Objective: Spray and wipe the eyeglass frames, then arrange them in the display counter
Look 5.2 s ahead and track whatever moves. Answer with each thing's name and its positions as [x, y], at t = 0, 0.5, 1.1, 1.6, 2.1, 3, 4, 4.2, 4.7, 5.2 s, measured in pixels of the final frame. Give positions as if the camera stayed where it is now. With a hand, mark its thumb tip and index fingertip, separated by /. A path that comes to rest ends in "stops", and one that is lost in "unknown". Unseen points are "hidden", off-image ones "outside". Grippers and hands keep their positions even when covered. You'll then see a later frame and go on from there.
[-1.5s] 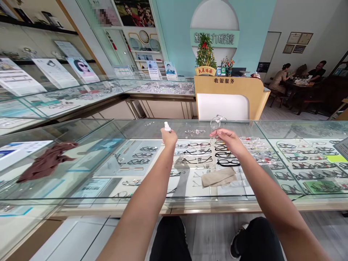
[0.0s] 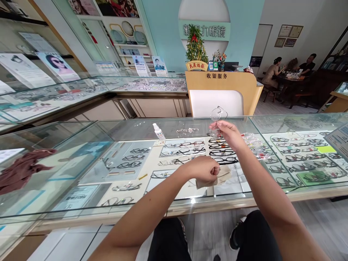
beige cleaning cloth: [214, 176] [211, 167] [198, 134] [203, 140] [205, 146] [203, 135] [206, 136] [206, 137] [206, 138] [204, 140]
thin wire-rim eyeglasses: [218, 118] [220, 116] [220, 116] [219, 117] [214, 121] [214, 120] [213, 121] [212, 121] stops
left hand: [211, 178]/[212, 178] [208, 159]/[204, 158] [194, 127]/[196, 124] [202, 140]/[202, 130] [205, 135]/[203, 134] [209, 135]/[206, 131] [213, 139]/[208, 137] [211, 141]/[209, 134] [211, 136]/[209, 138] [205, 129]/[205, 135]
right hand: [215, 122]/[210, 126] [219, 119]/[214, 124] [222, 118]/[218, 122] [221, 118]/[217, 123] [218, 123]/[213, 127] [210, 125]/[206, 129] [208, 127]/[203, 128] [209, 126]/[203, 128] [209, 127]/[203, 127] [206, 130]/[198, 129]

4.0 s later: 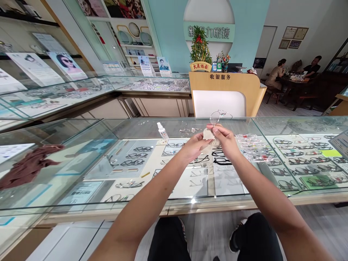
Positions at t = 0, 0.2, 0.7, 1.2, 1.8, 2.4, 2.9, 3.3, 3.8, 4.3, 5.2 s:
beige cleaning cloth: [209, 136] [209, 137] [210, 138] [208, 140] [207, 141] [202, 131] [203, 132] [202, 134] [203, 136] [204, 136] [188, 130]
thin wire-rim eyeglasses: [216, 121] [215, 122] [215, 121] [213, 122] [213, 122] [212, 123] [209, 131] [207, 134] [208, 133] [209, 133] [215, 128]
left hand: [216, 139]/[211, 137] [215, 141]/[212, 134] [214, 136]/[212, 138] [209, 129]/[208, 135] [213, 134]/[211, 130] [197, 120]/[199, 132] [204, 127]/[205, 129] [212, 135]/[204, 132] [208, 132]/[203, 132] [209, 131]/[205, 131] [203, 126]/[192, 135]
right hand: [212, 127]/[206, 128] [213, 127]/[207, 128] [213, 127]/[206, 127] [210, 131]/[202, 129] [210, 130]/[212, 133] [212, 129]/[216, 133] [208, 136]/[211, 138] [205, 140]/[205, 140] [209, 137]/[209, 137] [210, 136]/[211, 136] [219, 128]/[221, 131]

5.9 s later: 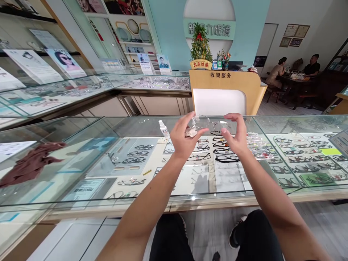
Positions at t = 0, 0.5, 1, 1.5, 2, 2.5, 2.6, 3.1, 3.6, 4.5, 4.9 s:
thin wire-rim eyeglasses: [210, 124] [209, 123] [209, 118] [209, 118] [209, 117] [210, 117] [209, 118] [207, 118] stops
left hand: [208, 129]/[195, 114] [203, 127]/[186, 115] [203, 126]/[191, 115] [202, 124]/[192, 113] [204, 126]/[190, 113] [204, 126]/[190, 112] [205, 126]/[191, 112] [203, 126]/[186, 111] [202, 126]/[186, 112] [203, 127]/[189, 113] [201, 124]/[189, 114]
right hand: [221, 127]/[223, 119] [215, 131]/[225, 119] [216, 126]/[224, 115] [216, 126]/[223, 113] [216, 125]/[222, 113] [216, 126]/[223, 112] [215, 127]/[222, 114] [214, 127]/[221, 113] [224, 119]/[219, 115] stops

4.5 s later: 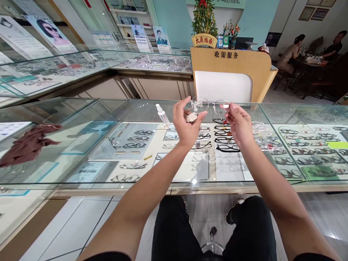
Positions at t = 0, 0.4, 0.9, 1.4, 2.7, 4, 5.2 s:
beige cleaning cloth: [191, 117] [190, 117] [189, 117] [190, 115] [199, 132] [166, 114] [173, 116]
thin wire-rim eyeglasses: [210, 105] [209, 105] [209, 105] [211, 105] [210, 115] [202, 118] hidden
thin metal eyeglasses with dark temple tips: hidden hidden hidden hidden [188, 116] [188, 116] [194, 105]
left hand: [205, 113]/[190, 97] [203, 110]/[190, 97] [204, 110]/[189, 97] [206, 109]/[192, 100] [212, 112]/[211, 115] [145, 87]/[165, 100] [173, 91]/[176, 103]
right hand: [231, 102]/[224, 106] [230, 102]/[221, 107] [231, 101]/[221, 106] [231, 102]/[225, 107] [209, 120]/[209, 112] [201, 123]/[202, 123] [204, 106]/[199, 111]

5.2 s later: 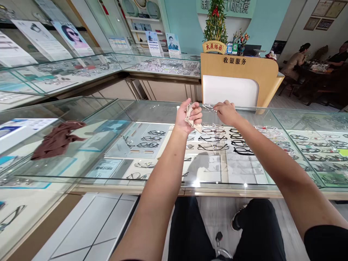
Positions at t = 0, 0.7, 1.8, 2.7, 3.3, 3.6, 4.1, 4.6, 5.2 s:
small white spray bottle: [183, 116] [183, 116] [183, 116] [183, 116] [183, 116] [183, 116] [183, 116] [181, 115] [205, 108]
beige cleaning cloth: [191, 117] [242, 136] [259, 120] hidden [255, 127] [253, 125] [203, 122] [197, 133] [197, 133]
thin metal eyeglasses with dark temple tips: [210, 108] [221, 117] [232, 120] [245, 112] [257, 108] [264, 107] [268, 103] [266, 105] [265, 107]
left hand: [193, 95]/[195, 106] [221, 120]/[219, 120] [233, 123]/[220, 124] [216, 108]/[213, 108] [232, 123]/[227, 123] [231, 122]/[228, 119] [194, 122]/[190, 120] [185, 114]/[174, 109] [196, 94]/[203, 102]
right hand: [218, 110]/[212, 113] [231, 127]/[219, 112] [231, 122]/[232, 125] [244, 113]/[245, 117] [250, 111]/[249, 116] [257, 109]/[253, 112] [262, 106]/[257, 111] [260, 108]/[258, 113] [252, 113]/[253, 115]

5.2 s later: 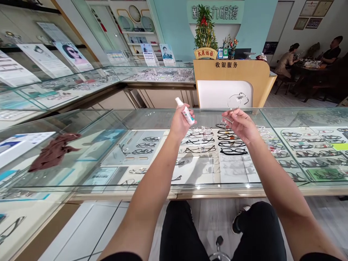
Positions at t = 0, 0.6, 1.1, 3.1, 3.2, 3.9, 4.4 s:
small white spray bottle: [185, 112] [200, 123] [202, 123] [168, 121] stops
beige cleaning cloth: [175, 137] [175, 137] [175, 137] hidden [175, 136] [204, 131] [209, 123]
thin metal eyeglasses with dark temple tips: [234, 109] [217, 116] [221, 116] [223, 115] stops
left hand: [181, 100]/[190, 107] [200, 107]/[204, 127] [197, 104]/[205, 127] unknown
right hand: [231, 114]/[234, 116] [215, 125]/[217, 127] [222, 119]/[222, 121] stops

